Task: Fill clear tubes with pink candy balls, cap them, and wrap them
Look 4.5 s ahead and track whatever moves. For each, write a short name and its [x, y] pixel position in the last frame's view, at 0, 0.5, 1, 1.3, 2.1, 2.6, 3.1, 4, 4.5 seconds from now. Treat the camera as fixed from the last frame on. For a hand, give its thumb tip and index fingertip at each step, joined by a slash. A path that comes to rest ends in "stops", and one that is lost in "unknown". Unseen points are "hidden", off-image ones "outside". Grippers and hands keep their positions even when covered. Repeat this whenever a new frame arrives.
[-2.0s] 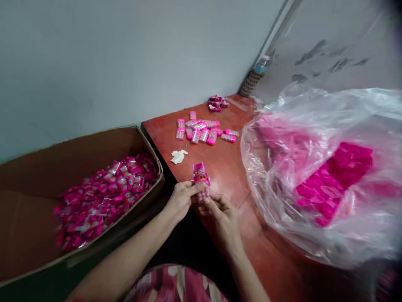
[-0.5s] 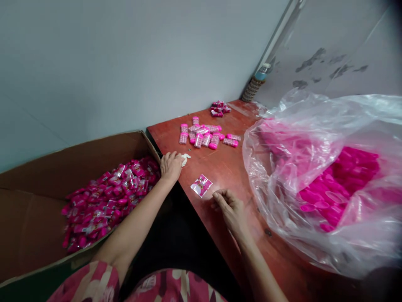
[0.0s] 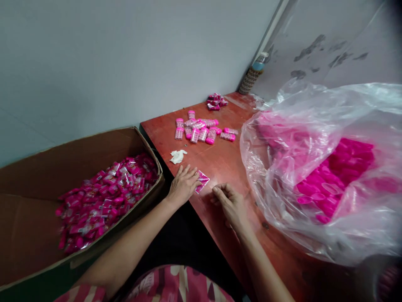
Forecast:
pink-capped candy tube: [227, 136] [227, 136] [224, 132] [221, 142] [210, 182] [201, 193] [203, 191] [197, 192] [191, 188]
pink printed wrapper sleeve: [201, 181] [203, 179] [200, 178] [196, 175] [185, 175] [193, 177] [196, 175] [189, 175] [187, 179]
left hand: [201, 183]/[202, 174] [203, 182]/[201, 167] [202, 179]/[201, 187] [197, 175]/[196, 182] [184, 172]/[184, 173] [196, 173]/[197, 181] [205, 182]/[204, 190] [198, 181]/[198, 186] [191, 189]/[194, 193]
right hand: [215, 188]/[215, 192] [211, 173]/[214, 169] [221, 135]/[221, 134] [218, 145]/[215, 146] [210, 180]/[208, 180] [202, 193]/[199, 194] [203, 195]/[202, 193] [203, 201]/[205, 195] [199, 198]/[204, 196]

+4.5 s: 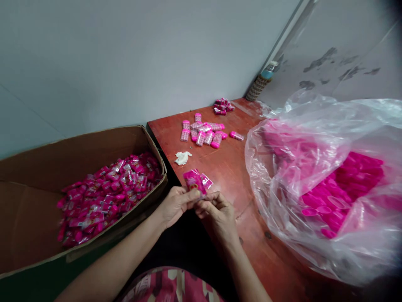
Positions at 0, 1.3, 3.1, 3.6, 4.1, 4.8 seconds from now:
pink-capped candy tube: [237, 135] [237, 135] [205, 186] [212, 188] [209, 186] [208, 187]
pink printed wrapper sleeve: hidden [203, 186] [199, 168] [208, 169] stops
left hand: [197, 191]/[199, 195] [204, 185]/[207, 189] [200, 167]/[199, 172] [213, 177]/[212, 184] [213, 179]/[213, 185] [208, 178]/[209, 188]
right hand: [204, 201]/[208, 200] [205, 182]/[211, 177] [205, 194]/[201, 195] [210, 197]/[206, 197] stops

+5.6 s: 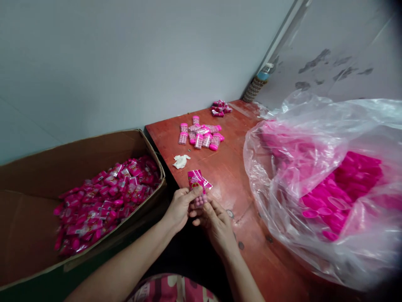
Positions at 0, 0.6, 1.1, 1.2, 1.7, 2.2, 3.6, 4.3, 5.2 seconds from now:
pink-capped candy tube: [215, 143] [215, 143] [215, 143] [215, 143] [215, 143] [214, 142] [208, 201] [208, 197] [202, 199]
pink printed wrapper sleeve: hidden [202, 188] [204, 187] [205, 187] [200, 187] [197, 180] [197, 179] [204, 178] [198, 181]
left hand: [202, 188]/[205, 197] [173, 176]/[178, 168] [203, 186]/[204, 181] [203, 186]/[206, 180] [204, 186]/[204, 193] [201, 180]/[199, 185] [198, 178]/[198, 181] [212, 188]/[211, 194] [205, 192]/[205, 200]
right hand: [204, 204]/[200, 201] [214, 195]/[213, 196] [217, 193]/[214, 195] [215, 190]/[215, 186] [205, 185]/[209, 181] [213, 135]/[219, 135] [203, 204]/[204, 209] [205, 202]/[206, 206] [209, 205]/[208, 201]

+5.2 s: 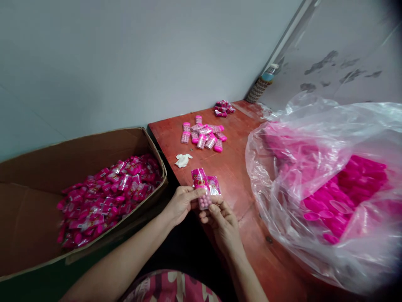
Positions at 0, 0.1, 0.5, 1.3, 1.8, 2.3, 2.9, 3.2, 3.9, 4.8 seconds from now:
pink-capped candy tube: [219, 145] [219, 145] [219, 145] [219, 145] [217, 144] [217, 162] [204, 189] [207, 187] [208, 188] hidden
pink printed wrapper sleeve: hidden hidden [202, 187] [209, 181] [196, 177] [188, 171] [198, 172] [201, 171] [204, 179] hidden
left hand: [207, 191]/[206, 199] [210, 196]/[209, 203] [190, 180]/[190, 171] [210, 183]/[210, 183] [199, 175]/[199, 179] [187, 168]/[187, 170] [200, 171]/[200, 176] [207, 177]/[206, 182] [211, 188]/[211, 197] [201, 187]/[200, 175]
right hand: [210, 204]/[209, 200] [210, 201]/[210, 200] [226, 193]/[224, 196] [216, 177]/[218, 174] [222, 145]/[215, 143] [215, 169]/[217, 174] [204, 195]/[201, 202] [204, 196]/[203, 201] [203, 196]/[204, 201] [215, 191]/[213, 198]

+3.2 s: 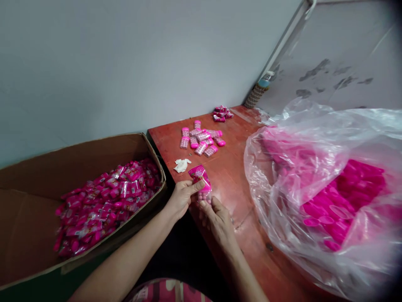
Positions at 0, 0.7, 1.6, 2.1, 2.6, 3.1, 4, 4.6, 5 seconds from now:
pink printed wrapper sleeve: [199, 176] [203, 185] hidden hidden hidden hidden hidden hidden hidden
pink-capped candy tube: [220, 141] [220, 141] [220, 141] [220, 141] [220, 141] [218, 146] [205, 194] [210, 197] [212, 195]
pink printed wrapper sleeve: hidden hidden [202, 190] [208, 187] [200, 188] [192, 181] [198, 178] [207, 180] [210, 183]
left hand: [205, 183]/[205, 188] [209, 194]/[209, 202] [199, 192]/[199, 180] [204, 191]/[206, 182] [201, 187]/[199, 194] [193, 176]/[191, 183] [201, 177]/[200, 183] [214, 190]/[212, 196] [217, 196]/[215, 203]
right hand: [202, 201]/[202, 207] [202, 202]/[203, 206] [214, 197]/[212, 204] [212, 188]/[214, 182] [215, 156]/[213, 158] [224, 147]/[222, 146] [203, 204]/[201, 207] [210, 205]/[207, 211] [210, 205]/[208, 213]

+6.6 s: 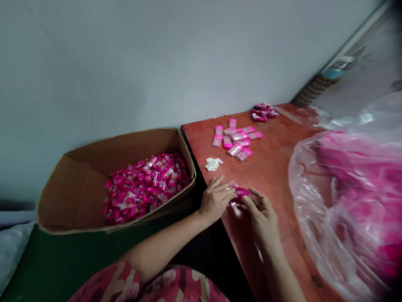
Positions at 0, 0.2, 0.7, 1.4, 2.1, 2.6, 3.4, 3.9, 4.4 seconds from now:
pink-capped candy tube: [244, 154] [244, 154] [244, 154] [246, 169] [235, 195] [239, 194] [237, 193] hidden hidden
pink printed wrapper sleeve: [239, 194] [238, 194] [221, 183] [211, 168] [230, 174] [237, 177] [237, 183] hidden hidden
left hand: [237, 195]/[243, 191] [237, 194]/[239, 185] [224, 182]/[224, 189] [211, 168]/[211, 171] [233, 177]/[233, 184] [246, 190]/[242, 197] [246, 197]/[246, 204] [241, 200]/[238, 184] [246, 201]/[249, 190]
right hand: [245, 196]/[250, 190] [245, 192]/[250, 186] [235, 187]/[242, 185] [244, 168]/[244, 171] [235, 200]/[234, 200] [240, 201]/[236, 203] [243, 201]/[243, 200] [270, 200]/[268, 204] [253, 194]/[255, 190]

